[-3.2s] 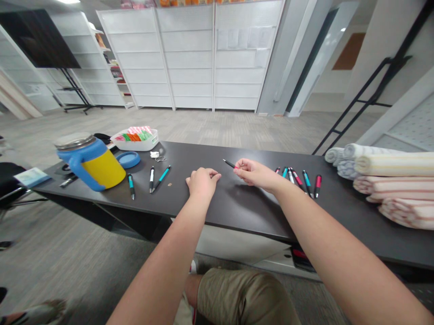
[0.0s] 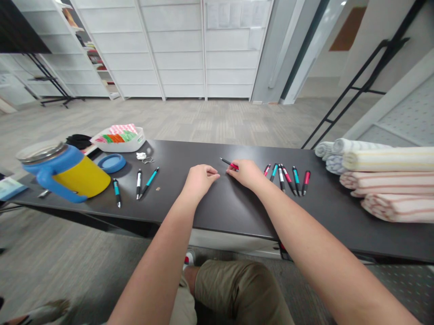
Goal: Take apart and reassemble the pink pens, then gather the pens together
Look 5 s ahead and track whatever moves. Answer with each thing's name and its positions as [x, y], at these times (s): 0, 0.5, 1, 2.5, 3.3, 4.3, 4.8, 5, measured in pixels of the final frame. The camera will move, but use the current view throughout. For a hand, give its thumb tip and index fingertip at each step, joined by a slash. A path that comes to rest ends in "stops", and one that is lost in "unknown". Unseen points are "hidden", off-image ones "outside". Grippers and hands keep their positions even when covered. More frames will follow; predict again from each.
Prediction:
pink pen barrel: [234, 166] [233, 165] [220, 168] [212, 170] [208, 169] stops
black rubber pen grip: [227, 162] [225, 161] [212, 162] [205, 161] [201, 160] [202, 158] [200, 160] [202, 162]
black pen front section: [222, 160] [221, 157] hidden [204, 156] [199, 155] stops
left hand: [219, 176]/[219, 175] [216, 176]/[218, 175] [217, 163]/[218, 158] [214, 161]/[217, 168] [206, 156]/[211, 161] [210, 158]/[217, 166] [206, 155]/[214, 163] [205, 155]/[212, 162]
right hand: [227, 171]/[229, 172] [224, 168]/[229, 171] [218, 168]/[219, 175] [207, 169]/[214, 177] [205, 168]/[210, 175] stops

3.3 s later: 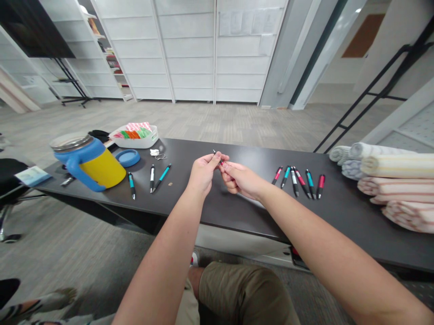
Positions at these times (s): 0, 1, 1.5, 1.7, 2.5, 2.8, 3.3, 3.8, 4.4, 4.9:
pink pen barrel: [222, 165] [225, 166] [222, 166] [222, 167] [222, 169] [221, 173] [248, 158] [239, 167] [230, 165] [232, 169]
black rubber pen grip: [217, 155] [219, 154] [216, 155] [218, 158] [218, 161] [206, 156] [209, 165] [212, 175] stops
black pen front section: [214, 152] [217, 150] [214, 152] [214, 152] [214, 162] [215, 166] [245, 145] [230, 153] [222, 155] [221, 156]
left hand: [222, 152]/[226, 158] [226, 154]/[231, 164] [222, 151]/[228, 160] [221, 151]/[226, 159] [215, 149]/[221, 157] [195, 144]/[202, 152] [218, 162]/[214, 159] [220, 158]/[222, 157] [226, 155]/[228, 155] [223, 153]/[224, 154]
right hand: [220, 164]/[224, 172] [222, 162]/[226, 172] [219, 163]/[223, 172] [220, 163]/[223, 173] [219, 165]/[222, 174] [217, 173]/[221, 181] [243, 152]/[243, 159] [234, 159]/[230, 168] [229, 163]/[226, 171] [231, 159]/[226, 171]

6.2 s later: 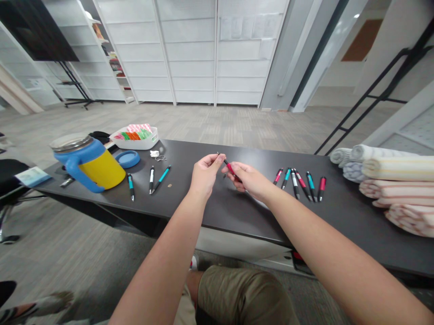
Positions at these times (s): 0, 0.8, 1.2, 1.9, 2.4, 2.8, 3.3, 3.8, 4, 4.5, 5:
pink pen barrel: [232, 172] [229, 170] [232, 169] [230, 169] [231, 168] [234, 167] [238, 166] [243, 164] [242, 165] [232, 167] [245, 164]
black pen front section: [223, 159] [222, 161] [205, 156] [204, 166] [198, 168] [201, 167] [225, 166] stops
white ink refill: hidden hidden [226, 162] [225, 165] [226, 163] [228, 161] [232, 160] [235, 157] [233, 159] [217, 159] [191, 169]
left hand: [226, 155]/[225, 158] [219, 153]/[218, 156] [203, 151]/[200, 152] [218, 165]/[217, 163] [196, 160]/[196, 161] [198, 168]/[200, 170] [200, 170]/[199, 172] [201, 171]/[199, 171] [203, 166]/[202, 167] [210, 154]/[209, 155] [186, 172]/[188, 173]
right hand: [229, 163]/[228, 172] [226, 167]/[226, 175] [227, 168]/[228, 175] [227, 170]/[226, 177] [228, 169]/[227, 176] [230, 167]/[229, 174] [233, 166]/[232, 172] [237, 164]/[235, 169] [236, 165]/[233, 169] [232, 168]/[229, 171] [245, 165]/[241, 167]

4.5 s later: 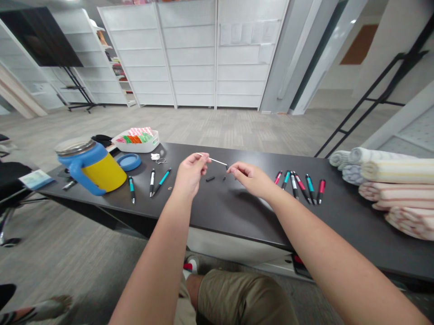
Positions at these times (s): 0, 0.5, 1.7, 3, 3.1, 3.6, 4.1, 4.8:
pink pen barrel: [232, 170] [245, 166] [254, 164] [253, 173] [250, 170] [249, 174] [251, 174] [254, 174]
white ink refill: [217, 162] [191, 171] stops
small white pen click mechanism: hidden hidden [244, 178] [244, 177] [244, 177] [241, 178] [239, 185] [243, 181]
left hand: [210, 157]/[209, 158] [186, 175]/[189, 175] [190, 174]/[190, 176] [190, 173]/[189, 176] [190, 173]/[189, 176] [190, 173]/[189, 177] [189, 173]/[189, 175] [181, 167]/[183, 176]
right hand: [232, 171]/[229, 174] [244, 168]/[241, 169] [252, 164]/[253, 155] [246, 175]/[246, 176] [247, 174]/[246, 174] [246, 176]/[243, 178] [243, 185]/[242, 185] [268, 158]/[270, 163]

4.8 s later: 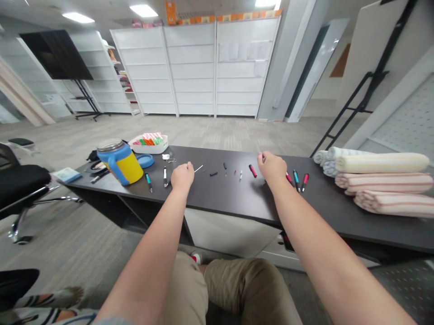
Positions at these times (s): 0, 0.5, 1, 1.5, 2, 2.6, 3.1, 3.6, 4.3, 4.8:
black rubber pen grip: [214, 173] [214, 173] [214, 173] [214, 173] [214, 173] [214, 173] [214, 173] [214, 174] [230, 176] [231, 178]
black pen front section: [224, 166] [224, 166] [224, 166] [224, 166] [224, 166] [224, 166] [224, 166] [223, 165] [238, 178] [243, 184]
left hand: [189, 163]/[190, 172] [194, 176]/[193, 182] [193, 182]/[192, 187] [192, 182]/[193, 187] [192, 183]/[193, 187] [193, 181]/[193, 186] [199, 180]/[196, 186] [214, 175]/[213, 175] [227, 177]/[229, 176] [233, 178]/[232, 178]
right hand: [260, 155]/[262, 160] [251, 170]/[255, 174] [252, 181]/[254, 183] [248, 181]/[250, 180] [241, 182]/[244, 175] [241, 177]/[242, 177] [243, 174]/[245, 175] [222, 164]/[227, 164] [238, 182]/[237, 176] [244, 185]/[242, 179]

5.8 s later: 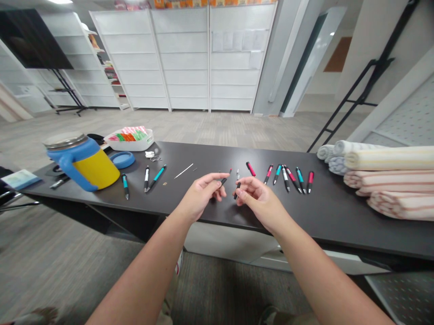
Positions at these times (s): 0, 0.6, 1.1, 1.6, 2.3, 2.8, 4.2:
black rubber pen grip: [223, 181] [221, 178] [224, 181] [227, 185] [230, 186] [230, 192] [231, 205]
black pen front section: [237, 190] [236, 190] [231, 190] [231, 190] [234, 191] [229, 202] [231, 210]
left hand: [223, 182]/[228, 176] [225, 182]/[228, 183] [228, 184]/[225, 176] [230, 187]/[227, 181] [231, 185]/[228, 180] [231, 190]/[230, 178] [240, 199]/[240, 203]
right hand: [236, 191]/[237, 185] [235, 193]/[233, 187] [231, 196]/[230, 195] [231, 196]/[231, 196] [232, 198]/[234, 193] [226, 211]/[232, 180] [226, 214]/[232, 190]

